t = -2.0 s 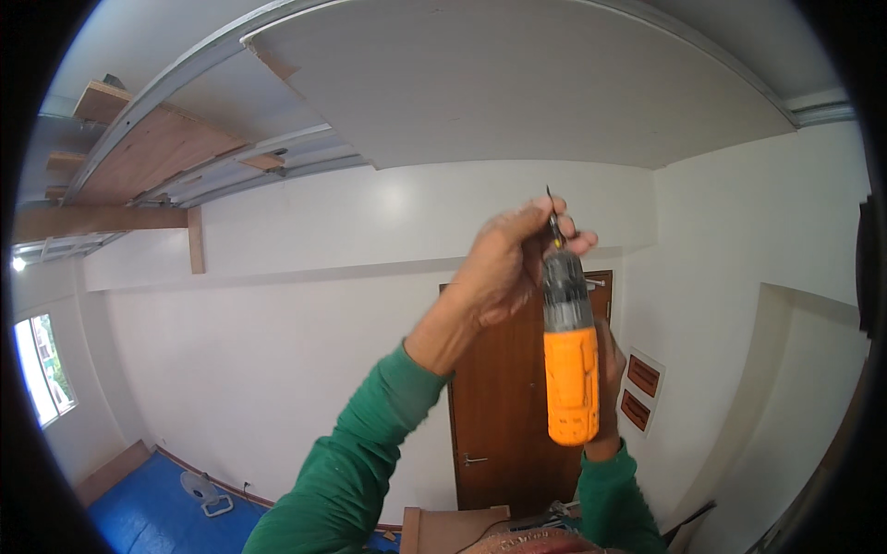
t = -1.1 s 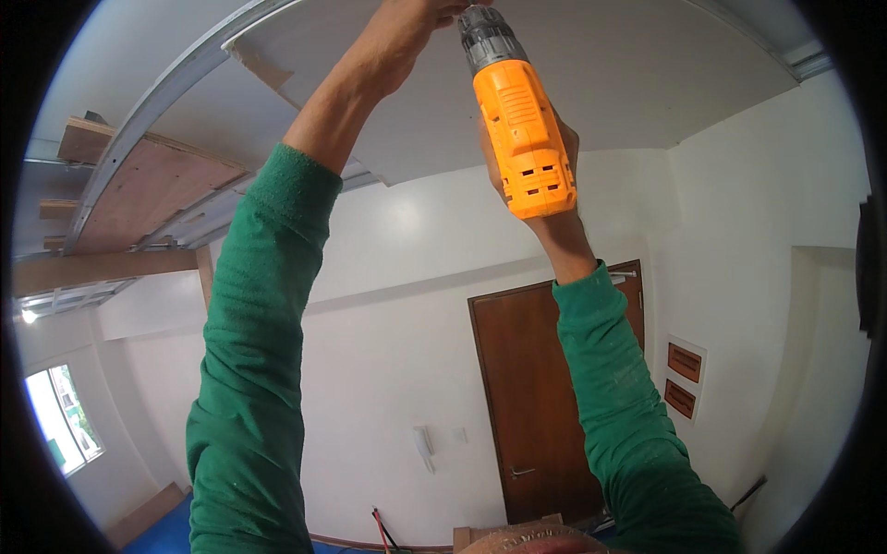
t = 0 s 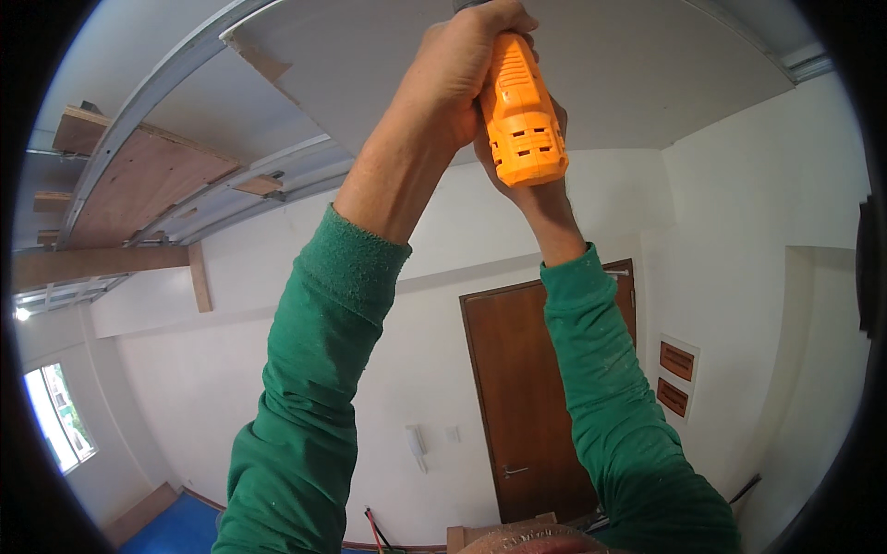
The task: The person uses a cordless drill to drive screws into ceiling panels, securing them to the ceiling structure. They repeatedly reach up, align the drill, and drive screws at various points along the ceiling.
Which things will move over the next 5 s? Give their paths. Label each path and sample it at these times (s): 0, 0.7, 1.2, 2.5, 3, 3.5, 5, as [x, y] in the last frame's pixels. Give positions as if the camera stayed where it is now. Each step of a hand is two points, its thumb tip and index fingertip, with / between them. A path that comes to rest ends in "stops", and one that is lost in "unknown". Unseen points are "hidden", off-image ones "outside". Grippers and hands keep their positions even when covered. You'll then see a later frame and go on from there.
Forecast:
orange cordless drill: [518, 86] [512, 87] [509, 85] [506, 68] [509, 64] [499, 65] [560, 149]
left hand: [533, 19]/[531, 28] [530, 23]/[526, 32] [529, 22]/[526, 32] [521, 9]/[521, 16] [520, 5]/[523, 11] outside outside
right hand: [462, 130]/[497, 79] [454, 127]/[492, 76] [453, 125]/[487, 77] [455, 111]/[490, 62] [457, 107]/[489, 56] [455, 99]/[480, 61] [522, 165]/[540, 132]

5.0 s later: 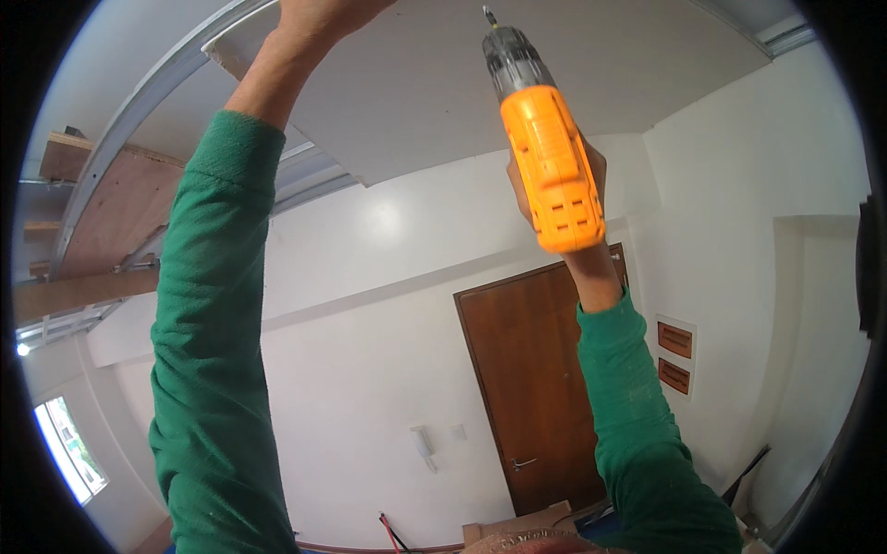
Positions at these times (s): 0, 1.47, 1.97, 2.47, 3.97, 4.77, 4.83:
orange cordless drill: [545, 145] [576, 179] outside outside outside hidden hidden
right hand: [509, 163]/[524, 130] [501, 198]/[506, 187] outside outside unknown

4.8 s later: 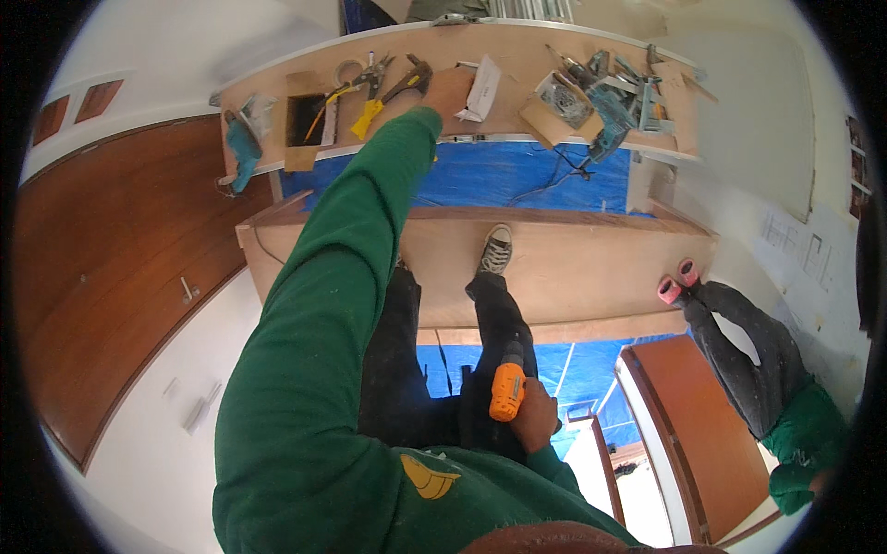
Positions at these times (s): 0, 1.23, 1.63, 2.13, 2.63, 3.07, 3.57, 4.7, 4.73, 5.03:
orange cordless drill: [509, 386] [516, 378] [545, 339] [324, 406] [179, 448] [157, 494] [155, 516] hidden hidden hidden
left hand: [473, 94]/[471, 91] [467, 92]/[464, 81] [445, 289]/[456, 266] [318, 412]/[319, 401] [192, 447]/[198, 421] unknown
right hand: [510, 399]/[525, 387] [515, 393]/[533, 378] [518, 361]/[527, 353] [275, 411]/[280, 394] [201, 462]/[198, 449] [179, 501]/[169, 490] [175, 526]/[168, 514] unknown

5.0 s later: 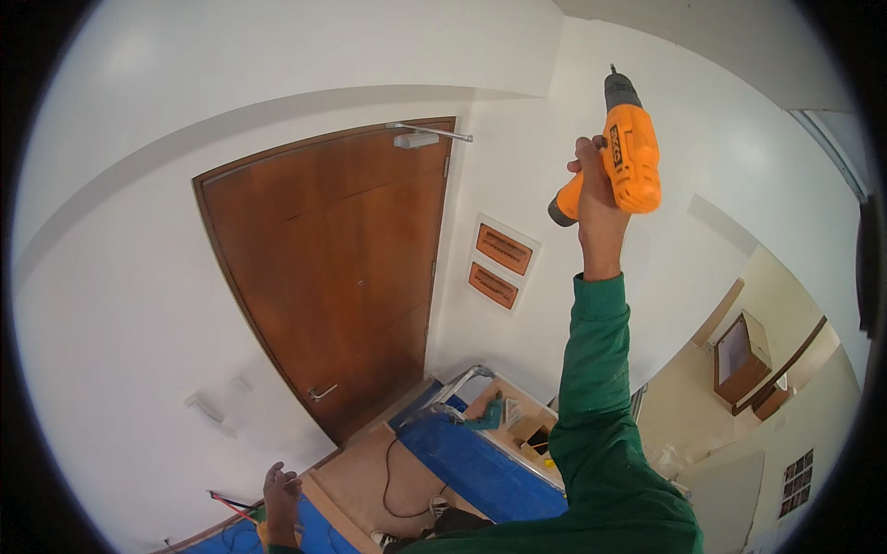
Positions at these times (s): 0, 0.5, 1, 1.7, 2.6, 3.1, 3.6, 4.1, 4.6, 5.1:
orange cordless drill: [629, 150] [523, 326] [419, 308] [131, 204] [109, 190] [101, 169] [174, 132] [231, 122] [258, 56] [259, 38]
left hand: [278, 472]/[281, 464] [299, 463]/[294, 459] [186, 487]/[197, 485] unknown
right hand: [581, 152]/[585, 151] [477, 339]/[480, 318] [360, 317]/[366, 304] [88, 241]/[89, 219] [70, 215]/[73, 195] [54, 200]/[60, 170] [122, 141]/[137, 114] [170, 115]/[191, 92] [188, 61]/[201, 49] [186, 39]/[206, 21]

